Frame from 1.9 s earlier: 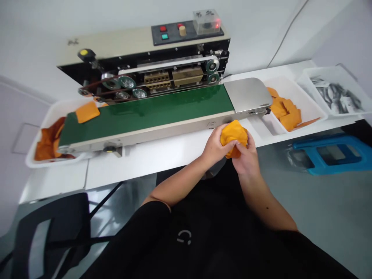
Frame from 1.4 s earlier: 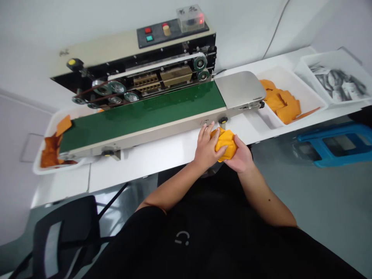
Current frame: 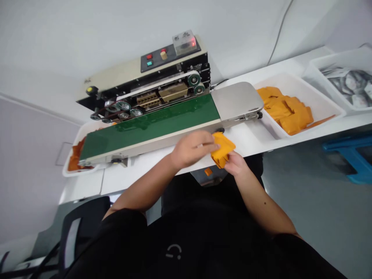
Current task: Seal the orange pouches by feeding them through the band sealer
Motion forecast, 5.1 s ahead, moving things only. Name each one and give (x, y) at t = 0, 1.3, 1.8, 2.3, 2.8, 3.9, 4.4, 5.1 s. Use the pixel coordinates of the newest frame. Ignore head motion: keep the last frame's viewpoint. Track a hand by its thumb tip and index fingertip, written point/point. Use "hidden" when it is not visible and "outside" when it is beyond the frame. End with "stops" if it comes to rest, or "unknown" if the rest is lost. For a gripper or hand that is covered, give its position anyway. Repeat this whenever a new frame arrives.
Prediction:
bunch of orange pouches: (220, 156) (220, 150) (219, 150) (218, 151) hidden (219, 151) (215, 153) (213, 151)
orange pouch: (224, 143) (174, 98) (174, 98) (174, 98) (174, 98) (174, 98) hidden hidden
orange pouch: hidden hidden hidden hidden (232, 146) (131, 115) stops
left hand: (212, 149)/(216, 147) (223, 167)/(225, 158) (218, 165)/(222, 162) (219, 166)/(221, 167) (218, 147)/(228, 144) (221, 166)/(223, 153) (210, 168)/(217, 163) (208, 153)/(212, 149)

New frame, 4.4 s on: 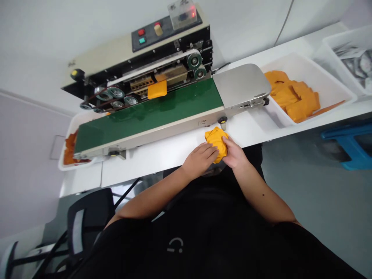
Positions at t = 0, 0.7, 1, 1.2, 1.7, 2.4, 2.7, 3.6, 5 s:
bunch of orange pouches: (217, 143) (215, 141) (217, 138) (217, 137) (219, 136) (218, 136) (214, 141) stops
orange pouch: hidden hidden hidden hidden hidden hidden (209, 102) (202, 71) (144, 97)
left hand: (212, 158)/(219, 153) (209, 143)/(213, 139) (212, 141)/(215, 139) (212, 139)/(215, 136) (216, 138)/(218, 135) (215, 141)/(219, 137) (202, 110)/(207, 100) (200, 74)/(198, 76) (218, 155)/(220, 141)
right hand: (220, 137)/(219, 133) (219, 139)/(218, 133) (214, 145)/(219, 133) (214, 145)/(218, 132) (215, 140)/(218, 131) (212, 139)/(215, 132) (213, 139)/(213, 132) (212, 140)/(212, 134) (216, 137)/(210, 135)

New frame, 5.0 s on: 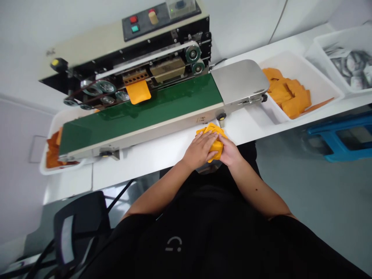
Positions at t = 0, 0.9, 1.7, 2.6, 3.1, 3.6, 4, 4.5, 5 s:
bunch of orange pouches: (213, 140) (211, 136) (203, 136) (202, 141) (258, 134) (262, 119) (255, 118) stops
orange pouch: hidden hidden hidden hidden hidden hidden (236, 69) (218, 59) (204, 66)
left hand: (217, 152)/(219, 138) (209, 142)/(213, 135) (203, 141)/(205, 134) (206, 144)/(205, 139) (252, 142)/(261, 140) (253, 128)/(257, 120) (205, 78)/(207, 78) (196, 71)/(195, 75) (191, 80)/(190, 74)
right hand: (216, 134)/(208, 132) (216, 131)/(212, 125) (200, 137)/(205, 130) (198, 145)/(203, 139) unknown

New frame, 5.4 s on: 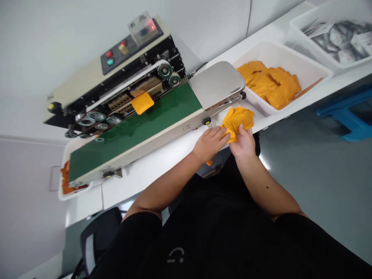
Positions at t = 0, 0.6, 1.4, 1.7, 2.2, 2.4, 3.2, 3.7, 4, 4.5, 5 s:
bunch of orange pouches: (237, 122) (228, 126) (239, 112) (239, 111) (238, 114) (232, 124) (221, 133) (222, 128) (230, 120) (229, 119) (229, 125)
orange pouch: hidden hidden (198, 93) (183, 74) (173, 85) (89, 133) stops
orange pouch: hidden hidden hidden hidden hidden hidden hidden (226, 146) (196, 105) (177, 78) (120, 114)
left hand: (223, 142)/(228, 137) (217, 141)/(223, 139) (187, 100)/(190, 97) (176, 81)/(176, 88) (177, 93)/(173, 92) (215, 140)/(217, 131) (220, 147)/(224, 144) (216, 152)/(223, 148) (186, 112)/(191, 108) (170, 84)/(172, 87) (186, 110)/(181, 100)
right hand: (240, 124)/(243, 119) (231, 125)/(232, 118) (240, 115)/(243, 111) (240, 116)/(243, 110) (239, 117)/(243, 112) (234, 127)/(237, 122) (230, 127)/(218, 127) (225, 129)/(224, 125) (233, 118)/(235, 114) (233, 118)/(235, 114) (233, 123)/(234, 120)

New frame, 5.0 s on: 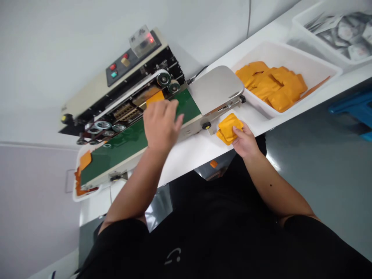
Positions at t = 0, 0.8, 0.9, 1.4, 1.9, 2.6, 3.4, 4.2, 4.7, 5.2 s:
bunch of orange pouches: (230, 129) (221, 153) (219, 153) (219, 158) (225, 148) (225, 149) (216, 153) (213, 159) (217, 156) (221, 155)
orange pouch: hidden hidden hidden (212, 153) (177, 88) (87, 150) stops
orange pouch: hidden hidden hidden hidden hidden hidden hidden hidden (182, 90) (170, 90)
left hand: (184, 117)/(180, 107) (218, 163)/(223, 156) (218, 162)/(222, 159) (206, 157)/(213, 154) (173, 93)/(174, 93) (174, 112)/(168, 109) (211, 158)/(215, 150) (208, 148)/(210, 147) (176, 93)/(177, 93) (169, 94)/(168, 96)
right hand: (233, 127)/(235, 123) (219, 149)/(219, 143) (217, 150)/(216, 144) (220, 144)/(218, 142) (227, 142)/(226, 140) (227, 143)/(228, 141) (217, 145)/(214, 143) (211, 157)/(212, 144) (218, 156)/(218, 145) (221, 154)/(222, 144)

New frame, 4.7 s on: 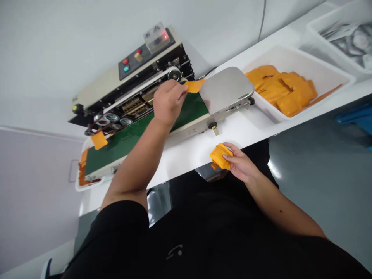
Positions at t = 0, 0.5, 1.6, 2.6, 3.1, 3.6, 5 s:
orange pouch: (194, 86) (181, 86) (114, 127) (114, 127) (114, 127) (114, 127) hidden
orange pouch: hidden hidden (213, 154) (188, 85) (172, 91) (149, 107) (149, 107)
orange pouch: hidden hidden hidden (236, 136) (234, 137) (223, 149) (188, 83)
left hand: (186, 90)/(186, 91) (178, 91)/(177, 93) (205, 160)/(211, 157) (181, 89)/(183, 87) (175, 94)/(172, 90) (213, 157)/(221, 153) (185, 91)/(186, 89)
right hand: (222, 156)/(223, 145) (226, 155)/(227, 145) (215, 150)/(216, 143) (236, 129)/(234, 123) (234, 131)/(233, 125) (224, 139)/(222, 140) (229, 133)/(227, 132)

